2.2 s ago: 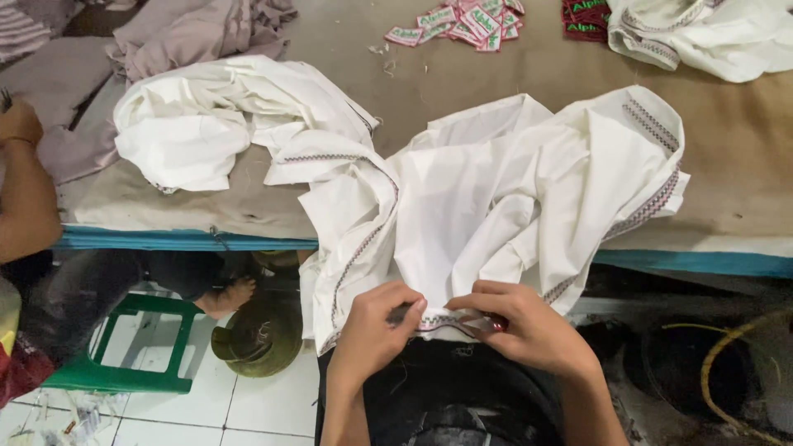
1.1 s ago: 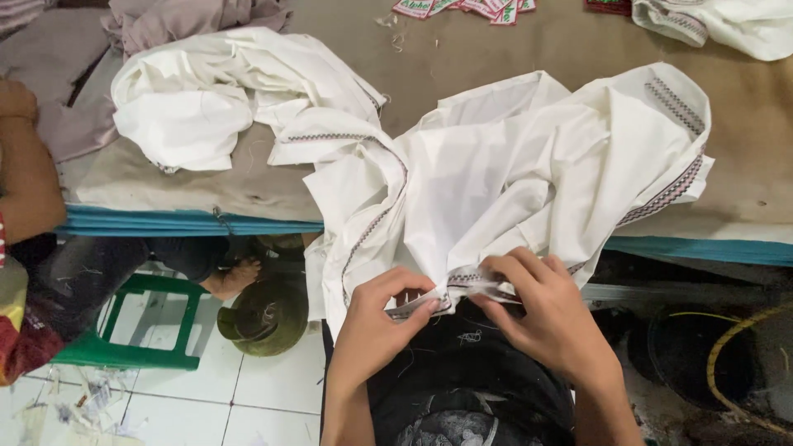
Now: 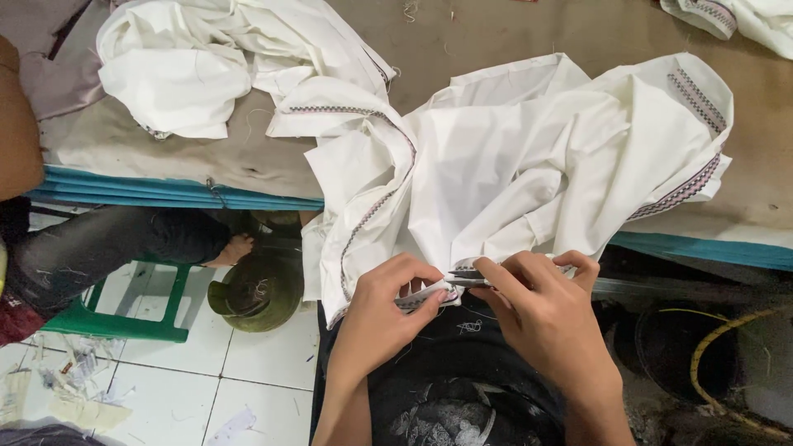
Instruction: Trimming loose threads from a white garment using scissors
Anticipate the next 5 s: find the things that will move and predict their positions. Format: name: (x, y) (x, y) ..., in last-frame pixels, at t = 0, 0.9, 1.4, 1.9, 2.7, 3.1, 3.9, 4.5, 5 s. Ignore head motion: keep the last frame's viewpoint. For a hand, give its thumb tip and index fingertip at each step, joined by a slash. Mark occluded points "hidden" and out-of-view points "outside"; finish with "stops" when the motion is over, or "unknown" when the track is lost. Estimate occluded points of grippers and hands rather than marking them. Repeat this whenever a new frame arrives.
white shirt with patterned trim: (515, 172) (518, 176) (524, 174) (517, 173) (517, 174) (523, 175) (534, 172) (541, 172) (530, 176)
small red-handled thread snips: (476, 280) (491, 280) (486, 287) (496, 265) (472, 274) (476, 277) (473, 274) (541, 255) (503, 287)
left hand: (444, 291)/(442, 287) (443, 291)/(443, 283) (439, 271)/(440, 278) (442, 392)/(439, 318) (430, 274)/(429, 273) (437, 260)/(432, 263) (436, 263)/(432, 264) (458, 293)/(461, 292) (444, 277)/(453, 284)
right hand: (478, 283)/(478, 271) (487, 291)/(492, 274) (474, 293)/(476, 279) (492, 276)/(489, 264) (472, 283)/(474, 274) (475, 286)/(477, 280) (471, 281)/(485, 279) (498, 256)/(503, 263) (490, 297)/(498, 275)

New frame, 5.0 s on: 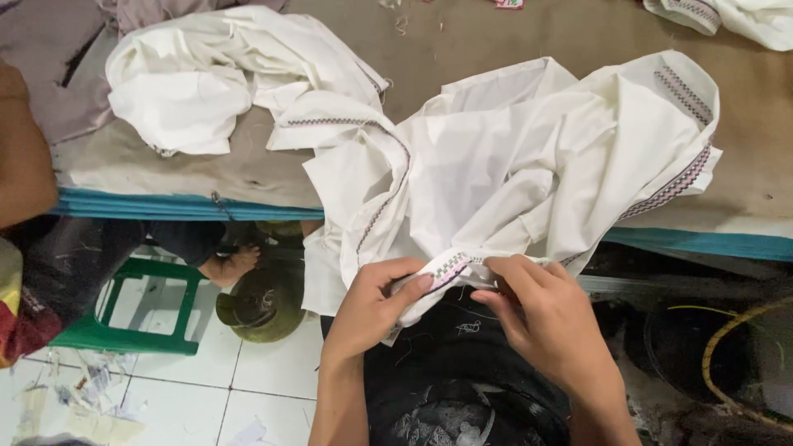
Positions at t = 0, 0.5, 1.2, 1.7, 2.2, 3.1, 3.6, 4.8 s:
small red-handled thread snips: (491, 284) (474, 281) (460, 279) (461, 281) (469, 279) (463, 280) (508, 282) (531, 306)
left hand: (433, 276)/(443, 283) (426, 274)/(437, 276) (439, 290)/(442, 272) (444, 286)/(440, 282) (446, 286)/(445, 274) (449, 285)/(447, 277) (435, 295)/(421, 289) (424, 321)/(408, 241)
right hand: (478, 294)/(486, 272) (469, 294)/(474, 275) (463, 287)/(475, 292) (465, 288)/(478, 292) (467, 287)/(481, 284) (464, 282)/(481, 295) (467, 291)/(468, 243) (508, 286)/(494, 291)

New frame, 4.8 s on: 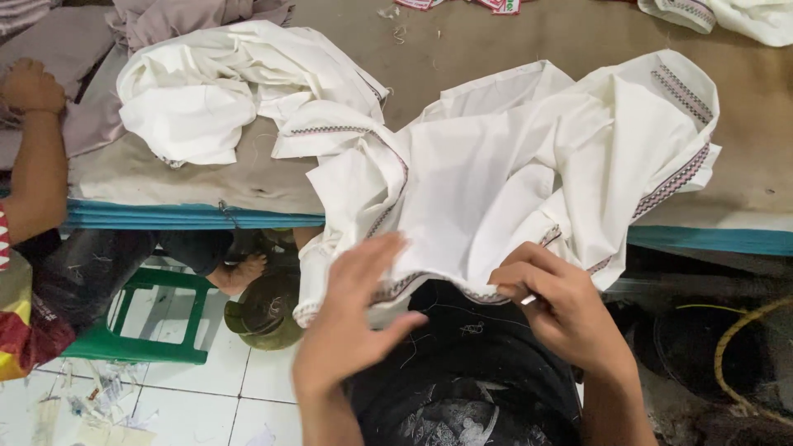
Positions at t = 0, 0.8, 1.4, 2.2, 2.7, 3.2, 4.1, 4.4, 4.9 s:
small red-handled thread snips: (529, 301) (503, 319) (536, 288) (508, 257) (462, 288) (481, 282) (485, 289) (475, 284) (477, 283)
left hand: (424, 318)/(406, 240) (447, 281)/(457, 277) (444, 283)/(449, 286) (418, 264)/(424, 271) (440, 273)/(439, 267) (438, 276)/(438, 279) (433, 285)/(429, 289) (434, 287)/(432, 290) (434, 283)/(430, 283)
right hand: (505, 282)/(492, 287) (460, 303)/(473, 284) (509, 266)/(496, 258) (489, 270)/(488, 241) (458, 300)/(477, 299) (474, 292)/(487, 296) (477, 301)/(495, 296) (467, 296)/(487, 294) (471, 297)/(486, 292)

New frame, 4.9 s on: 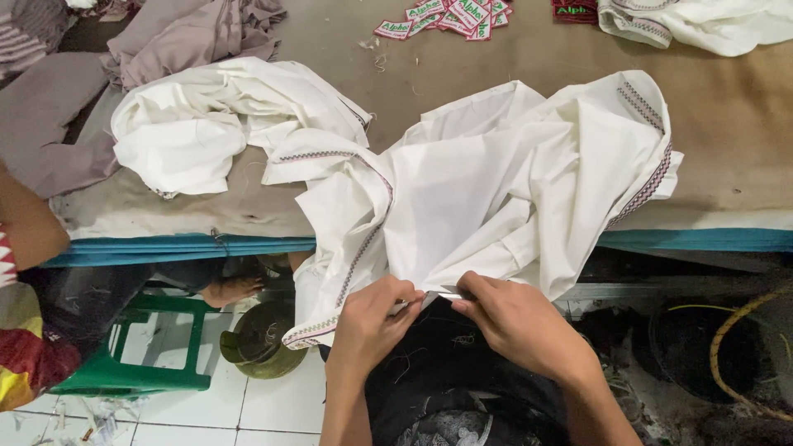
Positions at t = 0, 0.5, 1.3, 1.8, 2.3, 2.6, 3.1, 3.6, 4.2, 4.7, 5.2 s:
white shirt with patterned trim: (491, 199) (487, 198) (488, 199) (488, 200) (492, 197) (488, 196) (486, 194) (475, 195) (484, 197) (481, 200) (470, 208)
small red-handled thread snips: (461, 294) (451, 296) (453, 296) (458, 288) (476, 281) (470, 272) (460, 293) (524, 292) (503, 317) (491, 320) (474, 313)
left hand: (418, 296)/(414, 296) (420, 296)/(416, 297) (421, 300)/(412, 301) (420, 296)/(416, 293) (363, 260)/(366, 255) (334, 258)/(343, 259) (318, 254)/(327, 252) (377, 267)/(354, 235) (468, 269)/(473, 262) (425, 258)/(430, 257) (409, 261)/(414, 263)
right hand: (455, 307)/(471, 302) (449, 305)/(467, 306) (452, 302)/(456, 298) (456, 297)/(461, 298) (465, 327)/(471, 278) (462, 282)/(460, 259) (458, 281)/(444, 267) (490, 274)/(500, 295) (485, 278)/(490, 270) (456, 303)/(480, 297) (453, 411)/(424, 396)

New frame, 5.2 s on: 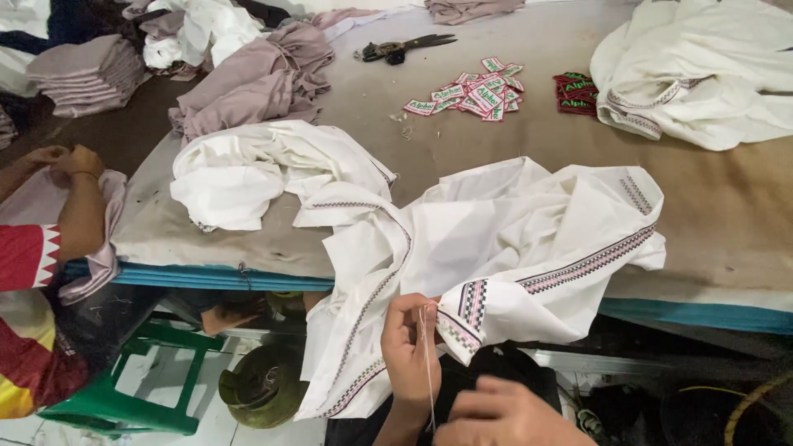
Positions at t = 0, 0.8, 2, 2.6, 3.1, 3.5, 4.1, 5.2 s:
small red-handled thread snips: (486, 359) (463, 347) (446, 347) (435, 345) (447, 349) (443, 349) (489, 349) (486, 368)
left hand: (430, 306)/(434, 308) (416, 319)/(421, 334) (407, 325)/(414, 344) (402, 327)/(405, 353) (408, 327)/(409, 348) (399, 332)/(406, 337) (408, 322)/(414, 335) (421, 360)/(430, 356)
right hand: (466, 445)/(437, 434) (465, 362)/(471, 335) (452, 352)/(453, 339) (447, 349)/(451, 347) (448, 363)/(455, 347) (444, 368)/(452, 339) (456, 338)/(466, 336) (470, 355)/(464, 348)

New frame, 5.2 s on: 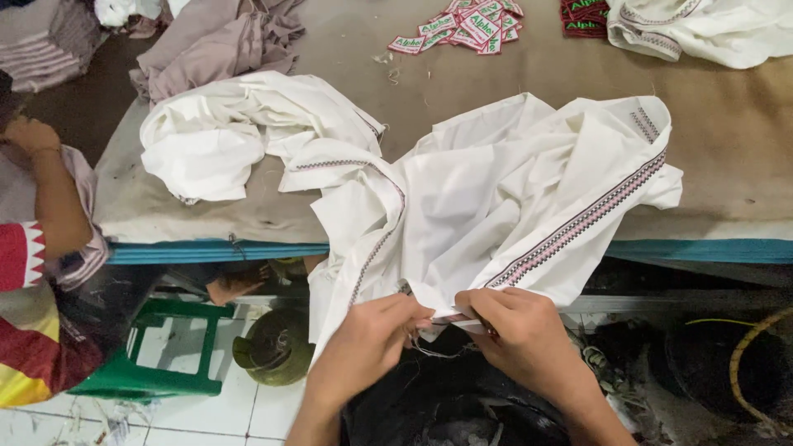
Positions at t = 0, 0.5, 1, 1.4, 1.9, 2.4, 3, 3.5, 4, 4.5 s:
white shirt with patterned trim: (489, 211) (498, 213) (499, 211) (490, 214) (479, 212) (465, 213) (472, 212) (480, 211) (483, 212) (471, 218)
small red-handled thread snips: (489, 328) (485, 301) (477, 293) (461, 303) (456, 297) (456, 295) (486, 289) (503, 280) (500, 284) (478, 300)
left hand: (420, 325)/(428, 320) (447, 315)/(463, 308) (423, 282)/(429, 280) (425, 291)/(427, 288) (430, 298)/(432, 295) (427, 295)/(431, 292) (414, 283)/(427, 284) (339, 286)/(353, 290) (292, 276)/(286, 249) (429, 309)/(434, 303)
right hand: (471, 316)/(465, 309) (486, 297)/(494, 302) (470, 308)/(483, 286) (454, 319)/(469, 304) (452, 311)/(463, 294) (455, 302)/(465, 289) (456, 287)/(467, 263) (463, 289)/(482, 275) (460, 298)/(484, 281) (451, 309)/(466, 295)

